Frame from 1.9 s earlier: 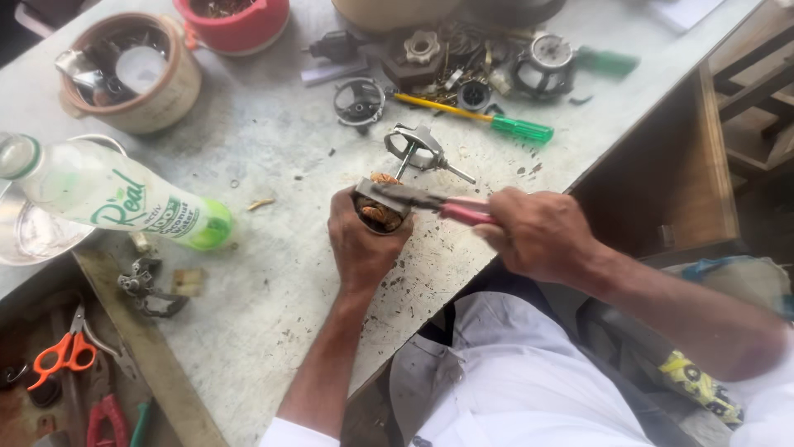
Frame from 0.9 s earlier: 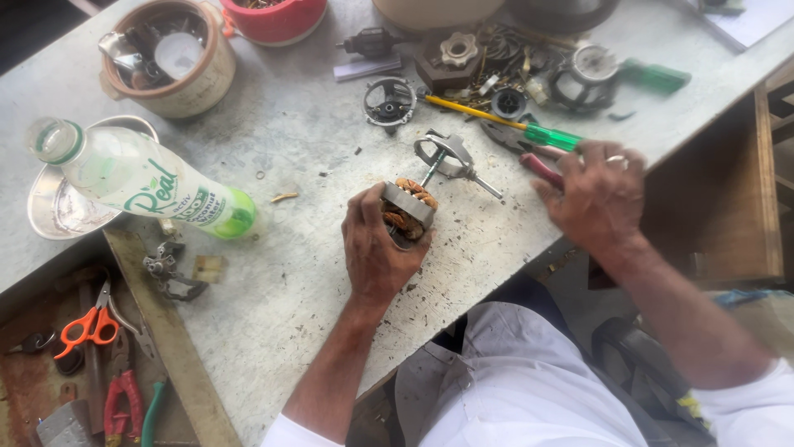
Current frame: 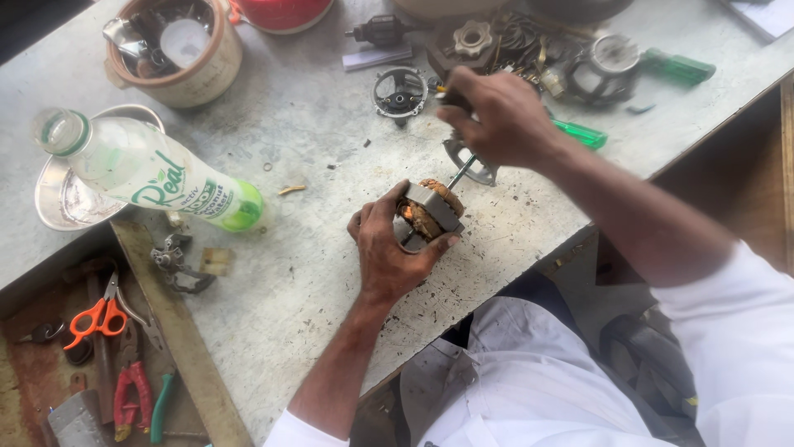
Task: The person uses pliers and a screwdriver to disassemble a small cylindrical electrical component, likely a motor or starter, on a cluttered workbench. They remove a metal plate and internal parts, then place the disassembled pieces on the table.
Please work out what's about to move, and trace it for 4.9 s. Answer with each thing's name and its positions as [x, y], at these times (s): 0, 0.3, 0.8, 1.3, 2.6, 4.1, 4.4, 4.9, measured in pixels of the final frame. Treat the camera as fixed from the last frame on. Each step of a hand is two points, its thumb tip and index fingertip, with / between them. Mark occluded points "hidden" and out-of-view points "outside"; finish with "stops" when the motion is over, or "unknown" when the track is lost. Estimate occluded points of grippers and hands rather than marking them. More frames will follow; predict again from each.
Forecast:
pink-handled pliers: hidden hidden [544, 143] [547, 148] [490, 180] [448, 265] [484, 195] [491, 213]
round metal end bracket with side pin: [471, 159] [471, 158] [444, 148] [444, 148] [450, 145] [459, 139] [465, 138] [468, 139]
left hand: [458, 242]/[404, 187] [462, 243]/[407, 192] [443, 227]/[387, 190] [450, 225]/[391, 187] [453, 210]/[400, 181] [451, 223]/[403, 191] [449, 213]/[404, 185] [446, 223]/[402, 189]
right hand: [441, 117]/[455, 111] [420, 125]/[431, 120] [554, 173]/[587, 143] [559, 187]/[582, 150] [486, 228]/[524, 219] [503, 243]/[527, 236] [512, 220]/[548, 210] [530, 221]/[557, 211]

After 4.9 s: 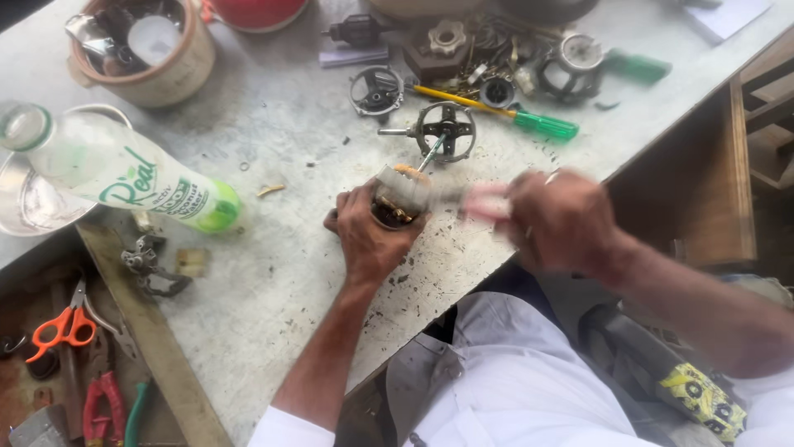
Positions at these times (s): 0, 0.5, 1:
pink-handled pliers: [469, 201] [507, 176] [556, 184]
right hand: [506, 207]/[531, 197] [535, 198]/[559, 196] [580, 204]/[592, 204]

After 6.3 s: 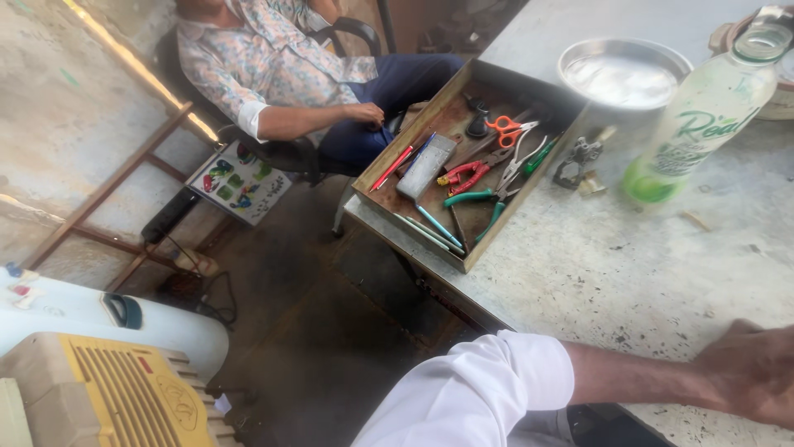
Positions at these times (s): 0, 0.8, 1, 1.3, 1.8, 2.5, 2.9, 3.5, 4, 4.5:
pink-handled pliers: hidden hidden hidden outside outside [757, 400] outside outside outside outside
left hand: outside outside outside outside/[793, 346] outside outside/[790, 362] outside outside outside outside

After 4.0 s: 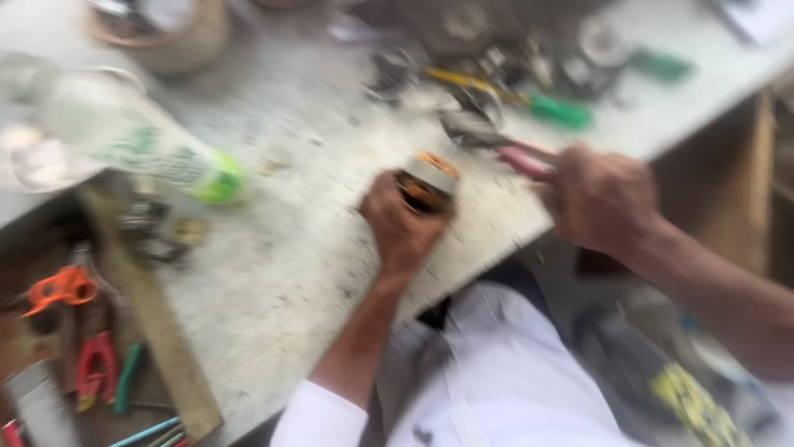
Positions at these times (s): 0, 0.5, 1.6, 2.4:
pink-handled pliers: [506, 149] [469, 228] [580, 132] [579, 140]
copper-wound motor core with shaft: [427, 183] [431, 183] [413, 180] [410, 180]
left hand: [454, 196]/[397, 171] [457, 201]/[408, 175] [441, 188]/[395, 171] [433, 185]/[392, 172]
right hand: [541, 179]/[570, 175] [520, 199]/[545, 184] [592, 167]/[624, 164] [486, 162]/[493, 128]

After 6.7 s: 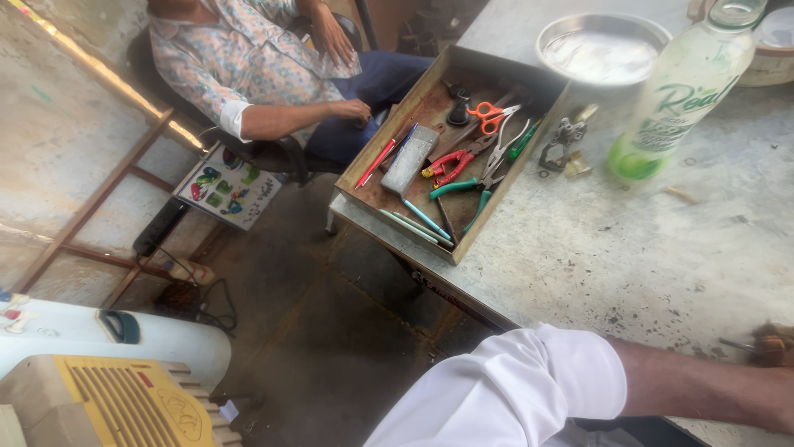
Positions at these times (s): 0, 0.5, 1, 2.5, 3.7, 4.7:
copper-wound motor core with shaft: hidden hidden outside [774, 262] outside outside

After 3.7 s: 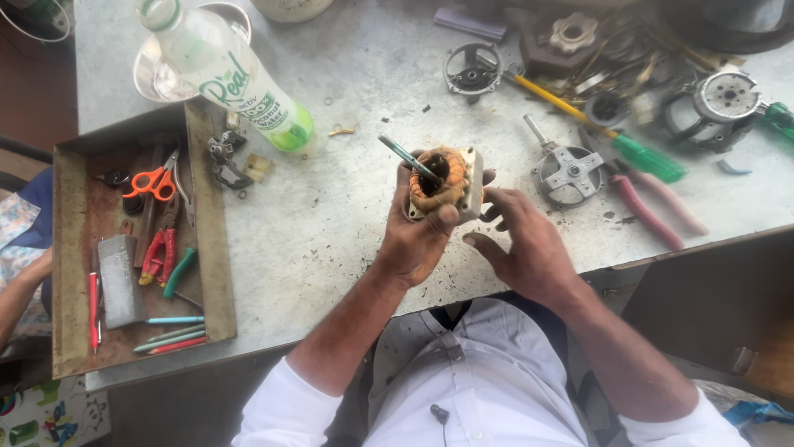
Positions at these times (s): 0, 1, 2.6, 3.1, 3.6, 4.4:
copper-wound motor core with shaft: [443, 184] [468, 190] outside hidden hidden hidden
left hand: [450, 211]/[437, 146] [422, 182]/[479, 167] unknown
right hand: [471, 244]/[483, 194] [477, 255]/[529, 189] outside outside outside [549, 222]/[587, 157]

